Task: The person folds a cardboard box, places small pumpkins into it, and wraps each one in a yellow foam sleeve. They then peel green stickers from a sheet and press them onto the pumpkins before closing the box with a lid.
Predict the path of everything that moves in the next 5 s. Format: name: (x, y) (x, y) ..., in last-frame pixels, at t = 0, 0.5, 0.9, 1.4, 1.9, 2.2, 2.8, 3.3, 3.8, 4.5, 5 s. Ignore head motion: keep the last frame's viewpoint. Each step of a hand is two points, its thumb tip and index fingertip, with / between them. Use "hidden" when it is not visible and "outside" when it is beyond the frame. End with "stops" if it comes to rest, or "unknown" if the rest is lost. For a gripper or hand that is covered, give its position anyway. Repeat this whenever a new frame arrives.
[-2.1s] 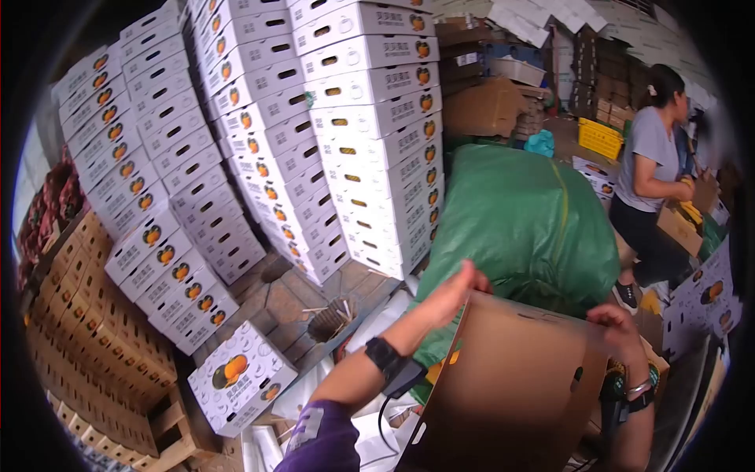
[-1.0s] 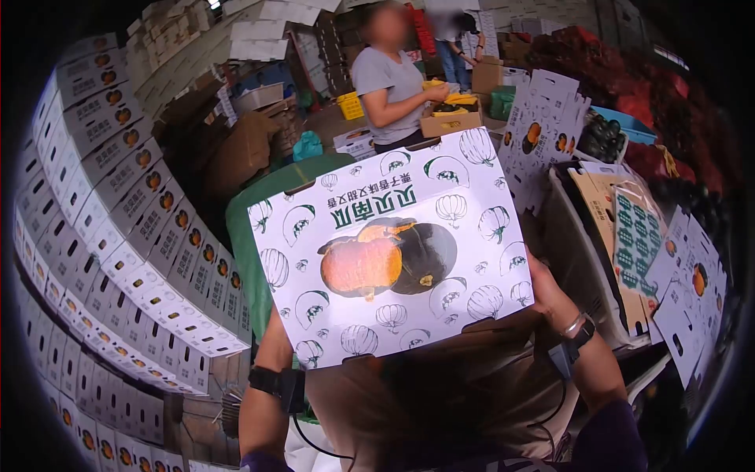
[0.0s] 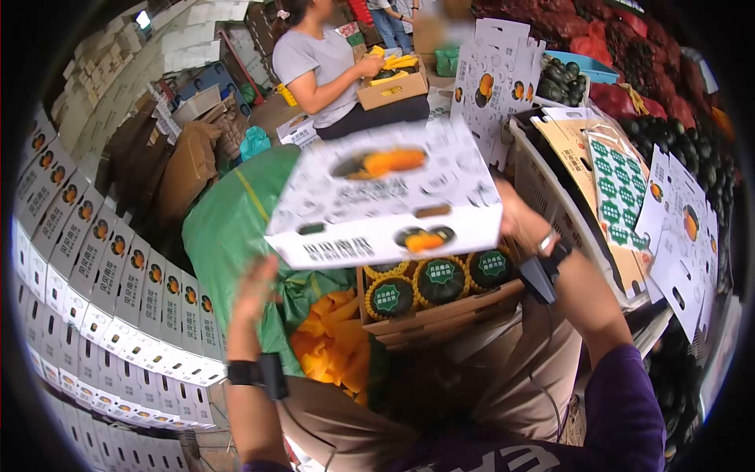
white printed box lid: (383, 192) (424, 253) (436, 251) (411, 289) (413, 283) (410, 285) (406, 291) (404, 287) (404, 284) (417, 293) (417, 289)
left hand: (271, 257)/(267, 257) (344, 314)/(365, 316) (366, 259)/(364, 270) (327, 297)/(320, 295) (334, 291)/(327, 286) (336, 297)/(329, 294) (338, 299)/(330, 299) (337, 295)/(334, 291) (341, 294)/(329, 293) (347, 302)/(327, 295) (352, 300)/(323, 288)
right hand: (471, 181)/(455, 186) (499, 225)/(487, 238) (497, 219)/(509, 207) (469, 269)/(470, 271) (474, 254)/(465, 248) (476, 245)/(469, 246) (494, 281)/(481, 292) (490, 277)/(478, 289) (497, 277)/(483, 286) (499, 268)/(484, 285) (499, 276)/(489, 290)

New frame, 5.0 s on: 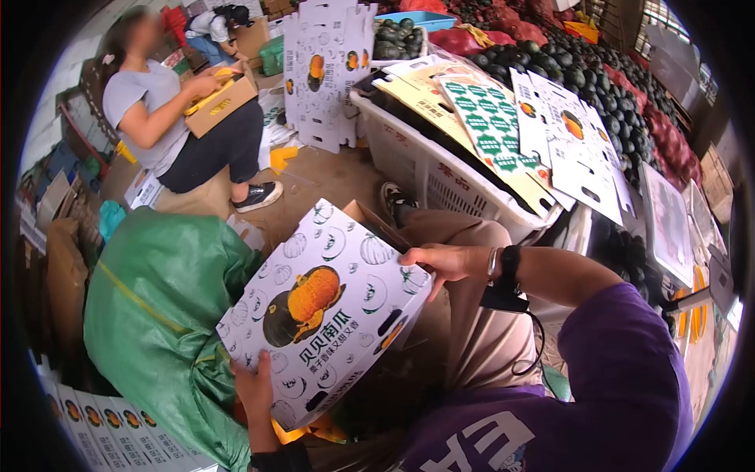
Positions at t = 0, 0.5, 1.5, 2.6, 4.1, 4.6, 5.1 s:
white printed box lid: (323, 312) (315, 315) (315, 326) outside hidden outside outside
cardboard box of stickered pumpkins: (372, 227) (372, 227) (350, 227) hidden hidden hidden hidden
left hand: (266, 354)/(232, 354) (263, 358)/(251, 360) (293, 403)/(293, 385) outside unknown
right hand: (402, 260)/(397, 276) (364, 259)/(362, 232) (339, 237)/(343, 252) (330, 370)/(301, 342) unknown

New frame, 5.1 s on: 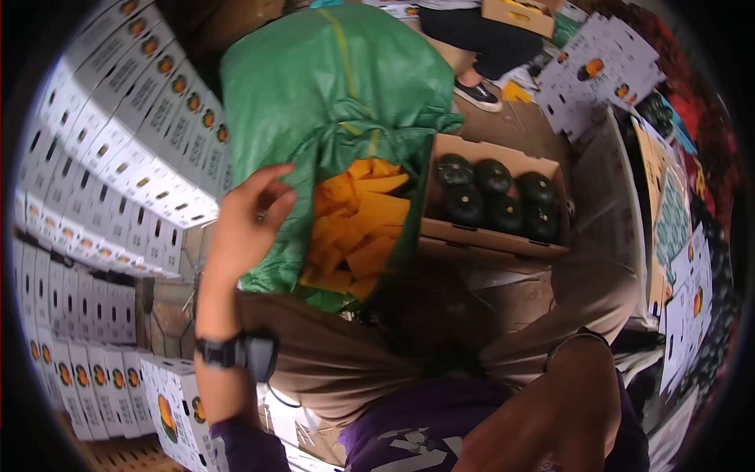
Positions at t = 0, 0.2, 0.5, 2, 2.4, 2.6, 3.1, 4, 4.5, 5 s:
dark green pumpkin: (465, 204) (465, 204) (465, 204) (465, 204) (465, 204) (454, 198) (469, 270) (451, 199) (451, 196) (447, 183)
yellow foam sleeve: hidden hidden hidden (503, 250) (458, 220) (425, 195) (460, 223) (452, 199) (448, 195) (447, 183)
left hand: (290, 200)/(290, 169) (364, 196)/(369, 177) (389, 222)/(396, 202) (464, 268)/(471, 250) (450, 223)/(455, 209) (418, 200)/(419, 189) (459, 250)/(469, 230) (465, 222)/(477, 191) (400, 198)/(403, 182) (473, 230)/(467, 216)
right hand: outside (593, 456)/outside (637, 325)/(659, 326) (508, 224)/(501, 221) (464, 220)/(466, 206) (457, 218)/(460, 186) (471, 244)/(457, 238) (500, 187)/(496, 185) (453, 221)/(462, 184) (469, 259)/(457, 231)

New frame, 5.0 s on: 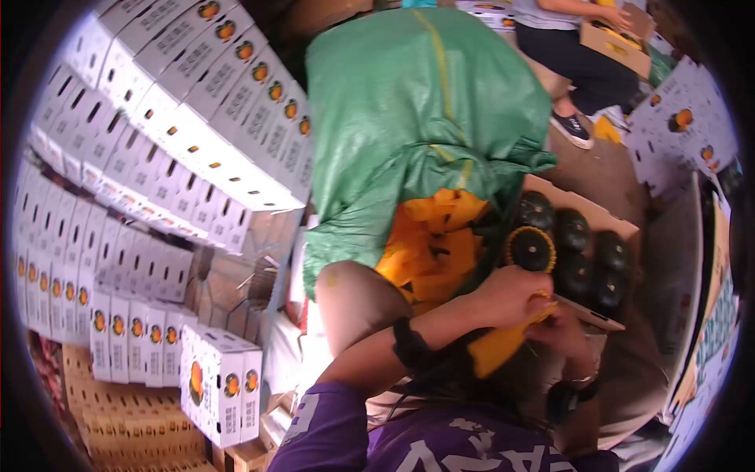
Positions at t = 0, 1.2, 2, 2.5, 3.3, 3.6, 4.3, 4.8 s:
dark green pumpkin: (534, 210) (520, 245) (515, 258) (511, 205) (540, 211) stops
yellow foam sleeve: (505, 340) (506, 215) (517, 258) (521, 213) (539, 213) stops
yellow foam sleeve: hidden hidden hidden hidden hidden hidden (552, 346) (544, 257)
left hand: (543, 306)/(541, 290) (533, 258)/(523, 212) (514, 268)/(502, 218) (533, 222)/(524, 184) (480, 221)/(469, 218) (464, 239)/(455, 213) (538, 329)/(544, 308) (531, 256)/(540, 245)
right hand: (530, 330)/(528, 300) (551, 226)/(544, 214) (557, 255)/(550, 241) (545, 227)/(554, 224) (544, 279)/(556, 251) (546, 314)/(552, 294) (580, 334)/(572, 321) (566, 286)/(577, 254)

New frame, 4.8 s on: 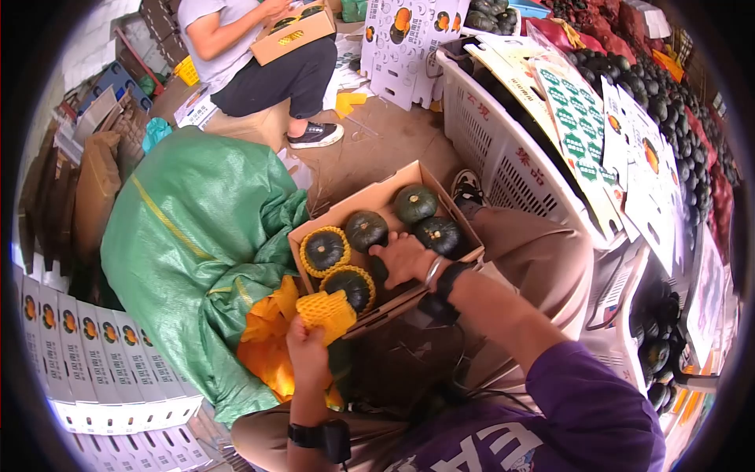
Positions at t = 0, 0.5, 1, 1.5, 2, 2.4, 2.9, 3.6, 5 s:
dark green pumpkin: (392, 264) (370, 360) (355, 345) (406, 318) (394, 266) (385, 269) (392, 265) stops
dark green pumpkin: (366, 230) (366, 230) (366, 230) (366, 230) (366, 230) (366, 230) (366, 230) (366, 230) (347, 339)
yellow foam sleeve: (326, 315) (335, 337) (353, 349) (415, 316) (398, 265) (376, 273) (390, 266) stops
yellow foam sleeve: hidden hidden hidden hidden hidden hidden (326, 338) (365, 325) (346, 342)
left hand: (321, 320)/(320, 303) (342, 383)/(353, 335) (350, 363)/(318, 329) (419, 340)/(400, 282) (418, 278)/(401, 245) (309, 327)/(304, 321) (314, 326)/(301, 302) (361, 338)/(358, 321) (329, 350)/(319, 321)
right hand: (392, 285)/(377, 251) (363, 325)/(349, 323) (379, 338)/(369, 309) (411, 270)/(385, 284) (432, 254)/(421, 227) (393, 292)/(381, 248) (349, 323)/(342, 280) (367, 318)/(361, 306) (373, 298)/(351, 299)

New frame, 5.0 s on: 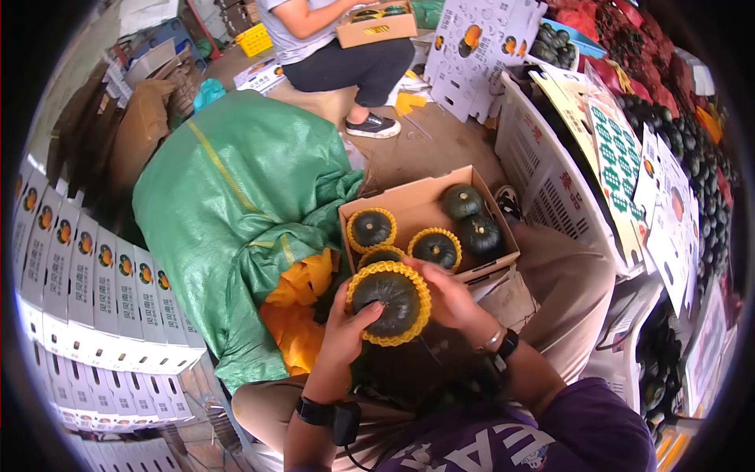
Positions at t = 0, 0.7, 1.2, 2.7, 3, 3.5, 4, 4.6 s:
dark green pumpkin: (387, 303) (421, 202) (412, 210) stops
dark green pumpkin: (480, 235) (480, 235) (480, 235) (480, 235) (480, 235) (457, 253) (428, 312) (447, 300)
yellow foam sleeve: (388, 304) (427, 198) (411, 210) (418, 211) stops
yellow foam sleeve: hidden hidden hidden (421, 314) (423, 294) (403, 280) (404, 287) (463, 300)
left hand: (378, 303)/(368, 278) (437, 215)/(431, 182) (340, 233)/(338, 227) (407, 315)/(402, 304) (418, 291)/(419, 276) (415, 293)/(404, 265) (424, 325)/(421, 282) (469, 325)/(472, 261)
right hand: (428, 263)/(404, 262) (429, 247)/(430, 234) (418, 226)/(403, 204) (439, 327)/(433, 316) (449, 284)/(440, 265) (477, 250)/(455, 226) (439, 275)/(432, 276) (464, 261)/(442, 267)

